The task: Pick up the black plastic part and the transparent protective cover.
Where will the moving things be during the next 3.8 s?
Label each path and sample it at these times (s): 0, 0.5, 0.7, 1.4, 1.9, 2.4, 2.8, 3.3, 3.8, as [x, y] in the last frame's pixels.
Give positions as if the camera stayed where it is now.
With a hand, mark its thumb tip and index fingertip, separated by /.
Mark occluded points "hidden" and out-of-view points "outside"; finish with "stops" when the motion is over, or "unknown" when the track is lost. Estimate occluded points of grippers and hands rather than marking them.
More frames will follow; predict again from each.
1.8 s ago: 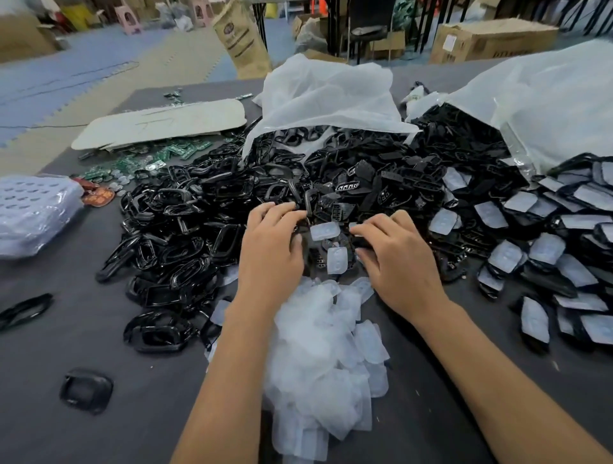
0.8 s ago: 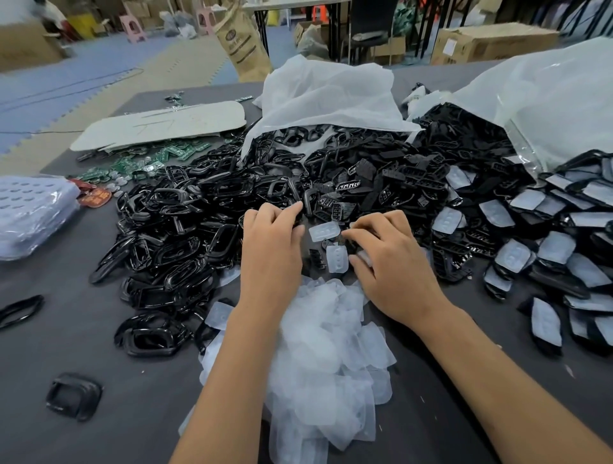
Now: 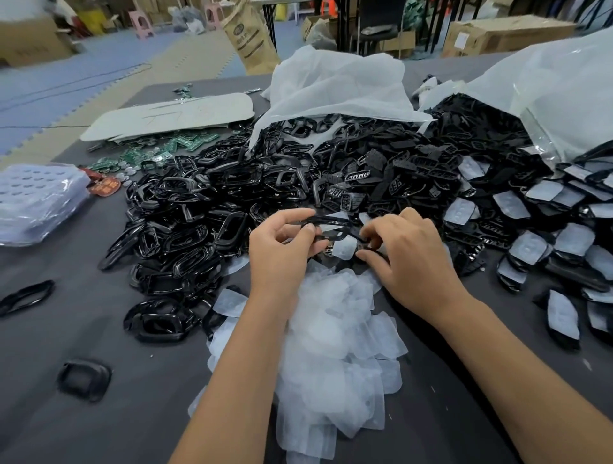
black plastic key fob frame: [328, 226] [328, 225] [331, 227] [344, 234] [340, 227] [341, 228] [341, 235] [347, 233] [330, 224]
black plastic button insert: hidden hidden [386, 233] [386, 236] [396, 228] [350, 227] [344, 236] [348, 234] [332, 224]
left hand: [310, 230]/[313, 215] [313, 230]/[309, 224] [316, 231]/[313, 225] [329, 238]/[338, 225] [321, 239]/[328, 223] [321, 242]/[330, 224] [329, 240]/[335, 226] [337, 242]/[334, 228] [324, 231]/[320, 224]
right hand: [358, 251]/[367, 241] [364, 254]/[367, 242] [367, 232]/[377, 234] [372, 229]/[368, 223] [402, 226]/[392, 209] [362, 224]/[367, 223] [356, 231]/[363, 231] [357, 230]/[374, 216] [340, 243]/[357, 228]

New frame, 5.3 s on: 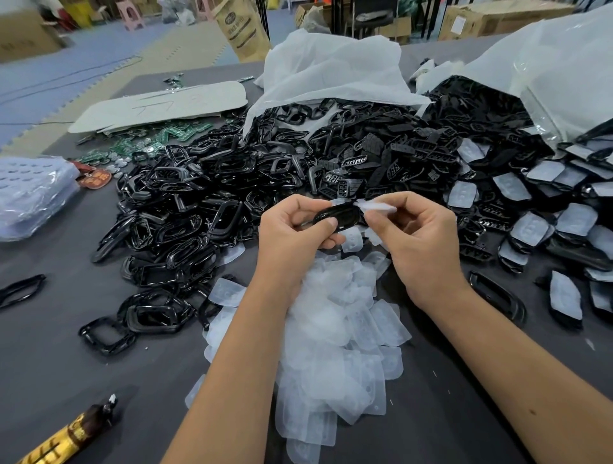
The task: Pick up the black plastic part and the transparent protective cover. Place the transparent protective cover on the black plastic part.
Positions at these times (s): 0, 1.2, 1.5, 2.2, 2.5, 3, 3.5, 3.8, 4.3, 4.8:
black plastic key fob frame: [337, 216] [341, 223] [343, 226] [344, 226] [345, 226] [348, 221] [346, 225] stops
translucent protective cover: [375, 206] [347, 222] [346, 226] stops
left hand: [332, 225]/[330, 211] [317, 222]/[341, 216] [322, 223]/[343, 217] [343, 226]/[344, 216] [343, 228]/[344, 219] [342, 224]/[340, 213] [343, 225]/[341, 218] [343, 225]/[339, 220] [342, 229]/[341, 223] [345, 230]/[343, 219]
right hand: [367, 215]/[369, 211] [359, 213]/[361, 215] [358, 214]/[367, 221] [360, 211]/[371, 224] [360, 212]/[371, 225] [364, 213]/[367, 214] [363, 214]/[366, 217] [357, 220]/[366, 220] [367, 219]/[367, 225] [361, 215]/[365, 217]

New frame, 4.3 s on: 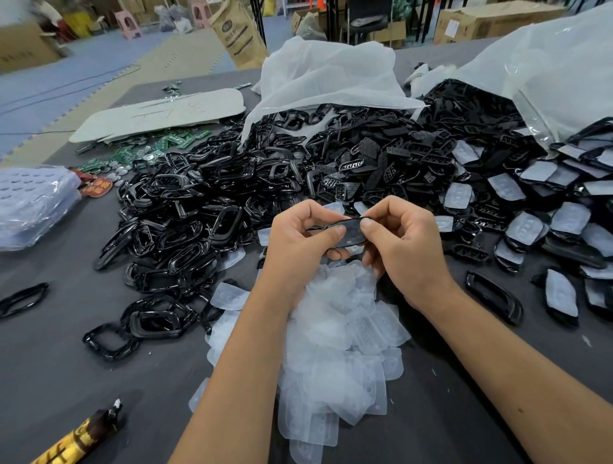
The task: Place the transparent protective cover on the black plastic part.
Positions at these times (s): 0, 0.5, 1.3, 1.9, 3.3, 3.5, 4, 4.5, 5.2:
black plastic key fob frame: [347, 232] [346, 230] [349, 210] [339, 212] [344, 223] [344, 225] [344, 231] [332, 224] [343, 210]
translucent protective cover: [349, 232] [347, 230] hidden hidden [345, 223] [345, 225] [346, 231] [331, 220] hidden
left hand: [340, 232]/[339, 226] [343, 233]/[341, 222] [331, 208]/[344, 216] [328, 214]/[335, 209] [344, 237]/[336, 218] [347, 232]/[337, 220] [346, 234]/[339, 224] [316, 215]/[325, 212] [328, 212]/[339, 212]
right hand: [365, 222]/[365, 228] [359, 218]/[363, 220] [369, 210]/[366, 223] [358, 228]/[358, 195] [374, 207]/[366, 199] [364, 213]/[361, 212] [365, 218]/[366, 223] [339, 229]/[338, 215] [362, 223]/[356, 193]

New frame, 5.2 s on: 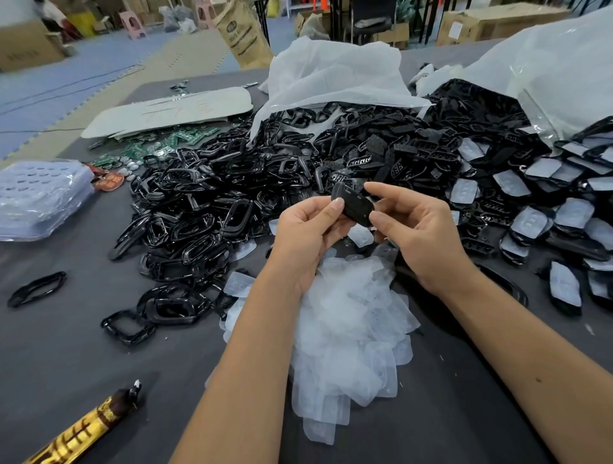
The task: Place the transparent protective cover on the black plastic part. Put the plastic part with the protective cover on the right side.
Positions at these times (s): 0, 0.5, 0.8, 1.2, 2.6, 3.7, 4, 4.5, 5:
black plastic key fob frame: hidden hidden hidden hidden hidden [328, 203] [327, 204] [306, 199] [287, 178]
black plastic button insert: hidden hidden hidden hidden hidden [368, 194] [369, 195] [360, 191] [353, 204]
left hand: [339, 206]/[349, 205] [339, 207]/[351, 207] [338, 209]/[349, 208] [349, 212]/[354, 210] [426, 187]/[429, 182] [306, 206]/[311, 193] [325, 209]/[335, 198] [323, 195]/[322, 191] [275, 179]/[287, 159]
right hand: [372, 216]/[367, 187] [370, 220]/[371, 194] [368, 225]/[370, 191] [381, 226]/[374, 199] [474, 168]/[460, 163] [375, 200]/[372, 190] [373, 200]/[370, 191] [369, 203]/[369, 188] [360, 209]/[365, 209]

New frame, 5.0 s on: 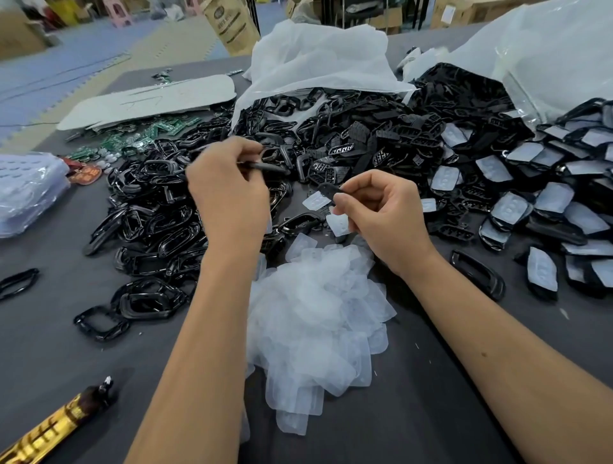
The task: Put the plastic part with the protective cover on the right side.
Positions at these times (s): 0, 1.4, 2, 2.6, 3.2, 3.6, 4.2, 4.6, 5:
black plastic key fob frame: [262, 167] [326, 197] [325, 197] [208, 179] [251, 187] [273, 173] [278, 182] [258, 180] [259, 180]
black plastic button insert: [330, 192] [329, 197] [327, 198] [211, 179] [253, 187] [275, 174] [280, 182] [260, 180] [261, 180]
translucent protective cover: hidden hidden hidden [261, 220] [297, 198] [321, 189] [319, 167] [333, 182] [333, 182]
left hand: [250, 168]/[261, 148] [321, 205]/[321, 194] [319, 202]/[318, 192] [206, 187]/[198, 184] [245, 194]/[241, 186] [268, 180]/[263, 172] [275, 188]/[274, 173] [254, 186]/[248, 174] [255, 187]/[251, 174]
right hand: [338, 198]/[343, 198] [336, 196]/[346, 191] [333, 194]/[347, 191] [250, 236]/[255, 209] [296, 198]/[309, 207] [326, 199]/[326, 184] [332, 199]/[331, 175] [299, 249]/[310, 242] [304, 234]/[314, 227]

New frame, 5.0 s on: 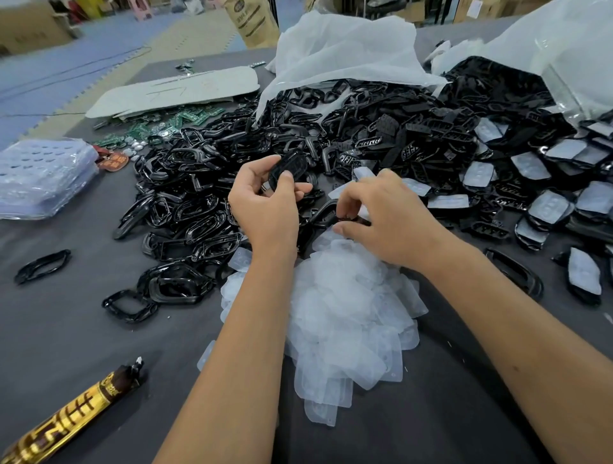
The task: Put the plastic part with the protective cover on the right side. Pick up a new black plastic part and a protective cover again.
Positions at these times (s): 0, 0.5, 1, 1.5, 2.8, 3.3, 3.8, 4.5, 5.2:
black plastic key fob frame: [287, 170] [296, 170] [309, 173] [331, 179] [357, 194] [356, 194] [356, 192] [357, 192] [359, 196]
black plastic button insert: [289, 170] [298, 170] [311, 173] [333, 179] hidden hidden hidden hidden hidden
translucent protective cover: hidden hidden [364, 183] [381, 179] [360, 194] [358, 195] [357, 194] [357, 194] [360, 197]
left hand: [284, 178]/[280, 164] [292, 178]/[290, 164] [306, 180]/[305, 165] [326, 186]/[329, 168] [337, 206]/[361, 179] [347, 194]/[360, 181] [351, 197]/[357, 187] [345, 192]/[354, 180] [354, 197]/[357, 190]
right hand: [332, 226]/[342, 219] [326, 233]/[339, 227] [377, 181]/[386, 178] [375, 186]/[378, 184] [368, 181]/[384, 193] [369, 181]/[383, 199] [364, 183]/[381, 200] [369, 187]/[374, 188] [368, 191]/[372, 192]

